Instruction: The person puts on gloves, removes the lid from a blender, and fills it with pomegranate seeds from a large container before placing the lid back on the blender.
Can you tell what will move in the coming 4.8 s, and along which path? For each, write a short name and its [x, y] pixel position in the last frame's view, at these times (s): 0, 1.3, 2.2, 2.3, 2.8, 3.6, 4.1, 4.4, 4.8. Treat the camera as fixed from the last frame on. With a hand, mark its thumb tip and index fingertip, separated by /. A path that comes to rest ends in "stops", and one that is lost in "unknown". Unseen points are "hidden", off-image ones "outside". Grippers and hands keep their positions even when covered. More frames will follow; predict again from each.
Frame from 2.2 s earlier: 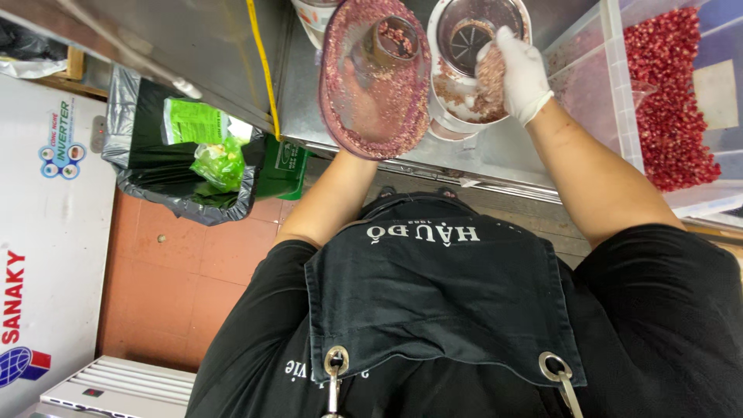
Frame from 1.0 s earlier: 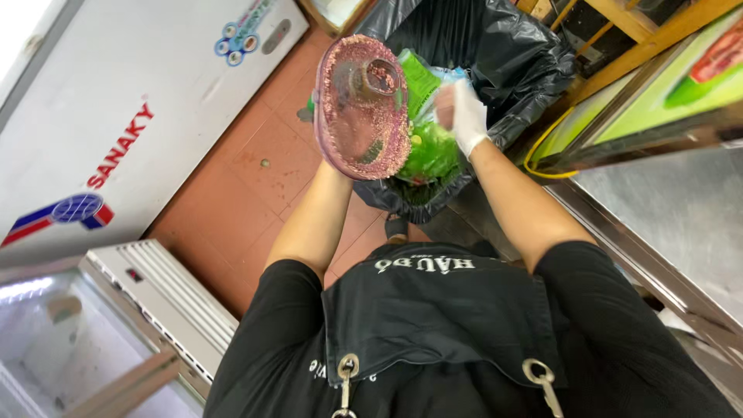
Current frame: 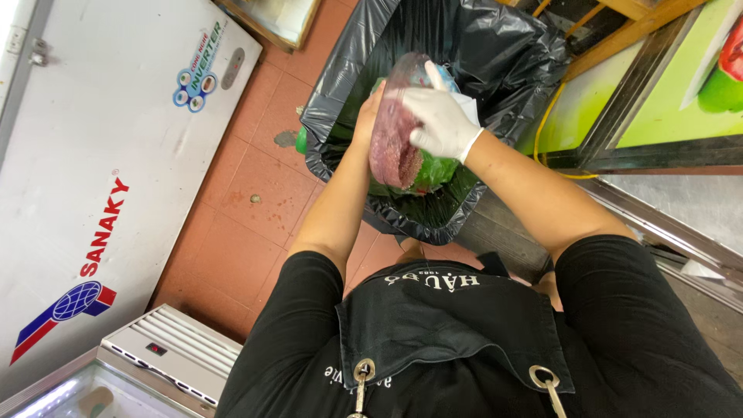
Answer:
clear plastic juicer lid: [398, 123] [418, 97] [409, 86] [408, 85] [403, 83] [408, 73] [413, 81] [413, 68] [411, 68]
left hand: [383, 82]/[403, 82] [402, 56]/[419, 63] [385, 47]/[407, 46] [386, 46]/[410, 46] [384, 40]/[405, 34] [394, 31]/[415, 32] [400, 36]/[419, 42] [404, 37]/[414, 31] [400, 25]/[416, 24]
right hand: [408, 133]/[392, 101] [419, 135]/[407, 115] [415, 117]/[413, 88] [412, 124]/[408, 101] [437, 119]/[415, 134] [431, 118]/[413, 114] [462, 44]/[428, 42] [432, 107]/[419, 75] [419, 119]/[414, 85]

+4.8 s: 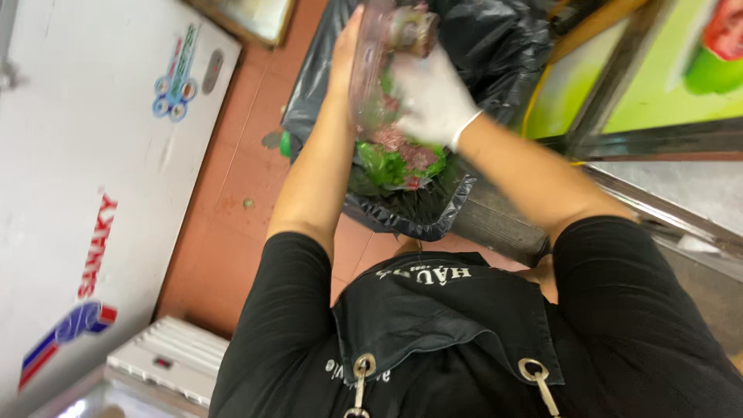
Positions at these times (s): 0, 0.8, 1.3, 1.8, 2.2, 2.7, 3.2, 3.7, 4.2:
clear plastic juicer lid: [384, 60] [391, 74] [384, 74] [384, 76] [385, 75] [371, 93] [380, 90] [365, 90] [368, 102]
left hand: [368, 16]/[384, 14] [377, 25]/[388, 32] [371, 24]/[379, 25] [363, 23]/[386, 21] [368, 35]/[377, 26] [374, 37]/[389, 31] [375, 45]/[386, 45] [349, 48]/[364, 47] [360, 57]/[379, 47]
right hand: [396, 116]/[388, 80] [407, 114]/[380, 98] [424, 109]/[389, 118] [400, 126]/[386, 89] [436, 108]/[401, 122] [425, 88]/[413, 78] [412, 113]/[398, 94] [410, 133]/[403, 131] [418, 110]/[405, 103]

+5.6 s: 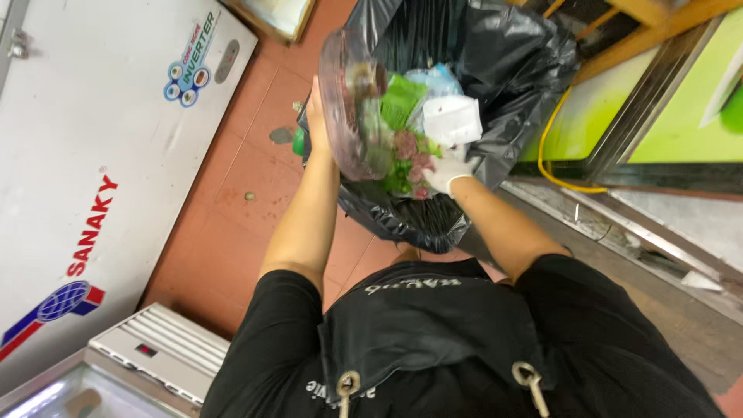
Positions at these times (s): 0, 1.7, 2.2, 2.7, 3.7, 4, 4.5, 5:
clear plastic juicer lid: [354, 104] [415, 271] outside outside outside stops
left hand: [315, 76]/[338, 75] [392, 234]/[437, 219] outside unknown
right hand: [420, 163]/[427, 145] [717, 259]/[654, 254] outside outside outside outside outside outside

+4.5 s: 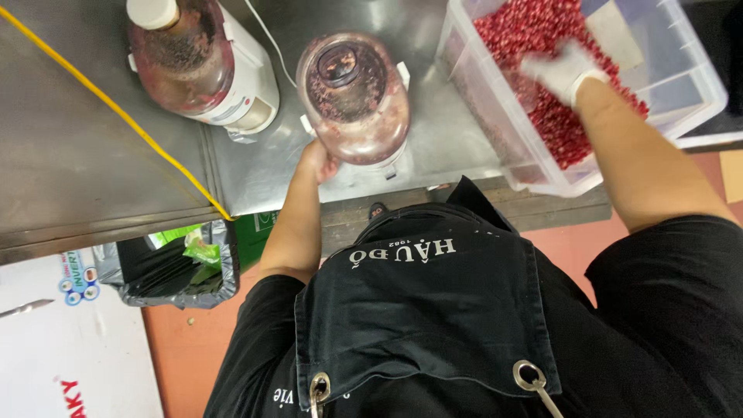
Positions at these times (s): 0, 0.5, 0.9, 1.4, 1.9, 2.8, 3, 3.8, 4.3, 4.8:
clear plastic cup: [525, 84] [580, 49] [510, 57] [519, 33] [574, 11] [349, 36] [349, 33] [345, 32] [346, 26] [348, 16]
left hand: [327, 131]/[334, 140] [327, 139]/[334, 143] [326, 138]/[330, 139] [279, 135]/[275, 130] [366, 86]/[329, 37] [382, 73]/[321, 3] [381, 71]/[320, 2] [383, 71]/outside [383, 69]/outside [383, 74]/outside
right hand: [527, 71]/[557, 51] [570, 79]/[585, 39] [504, 79]/[519, 44] [509, 69]/[527, 14] [545, 53]/outside [383, 51]/[336, 4] [383, 48]/[335, 1] [385, 43]/[333, 4] stops

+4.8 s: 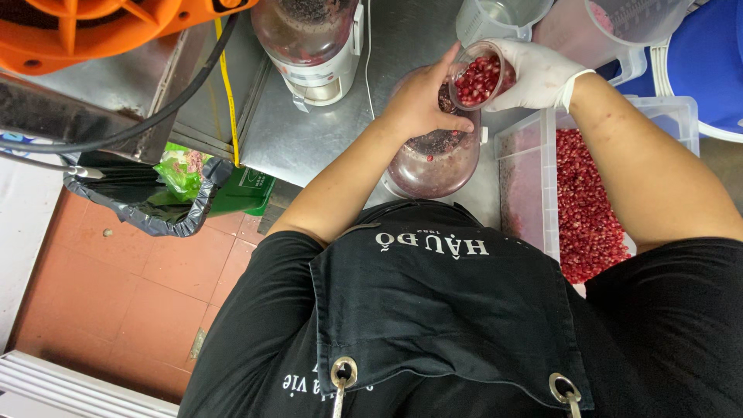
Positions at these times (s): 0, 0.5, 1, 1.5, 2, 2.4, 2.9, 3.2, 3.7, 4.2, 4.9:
clear plastic cup: [481, 75] [491, 73] [492, 80] [505, 78] [476, 79] [466, 82] [463, 84] [462, 85] [458, 87] [451, 87] [451, 90]
left hand: [467, 132]/[456, 41] [438, 140]/[440, 115] [444, 140]/[446, 130] [447, 124]/[452, 118] [457, 120]/[441, 37] [469, 122]/[446, 30] [467, 123]/[445, 31] [466, 122]/[442, 28] [467, 120]/[435, 26] [465, 119]/[425, 22] [463, 121]/[419, 23]
right hand: [491, 110]/[469, 54] [496, 109]/[474, 50] [497, 116]/[486, 47] [505, 118]/[495, 52] [488, 108]/[469, 45] [481, 106]/[460, 51] [477, 105]/[457, 54] [476, 99]/[454, 56] [474, 102]/[451, 56] [478, 105]/[445, 56] [480, 107]/[445, 61]

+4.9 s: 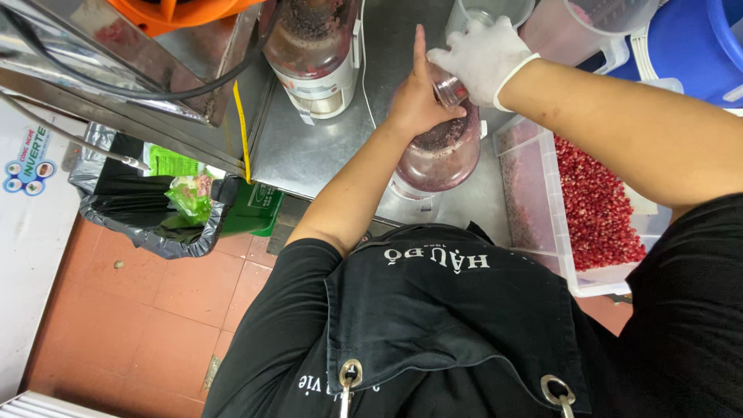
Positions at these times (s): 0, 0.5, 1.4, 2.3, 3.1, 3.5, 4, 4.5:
clear plastic cup: [448, 85] [614, 114] [596, 142] [574, 194] [581, 166] [600, 158] [569, 104] [459, 77]
left hand: [462, 114]/[414, 26] [465, 101]/[463, 95] [461, 102]/[464, 95] [461, 102]/[464, 91] [460, 106]/[464, 91] [460, 104]/[464, 89] [461, 120]/[464, 80] [461, 118]/[436, 32]
right hand: [477, 97]/[440, 58] [590, 146]/[616, 95] [592, 177]/[571, 143] [583, 203]/[582, 179] [565, 185]/[588, 149] [578, 180]/[615, 143] [548, 134]/[583, 77] [472, 101]/[457, 49]

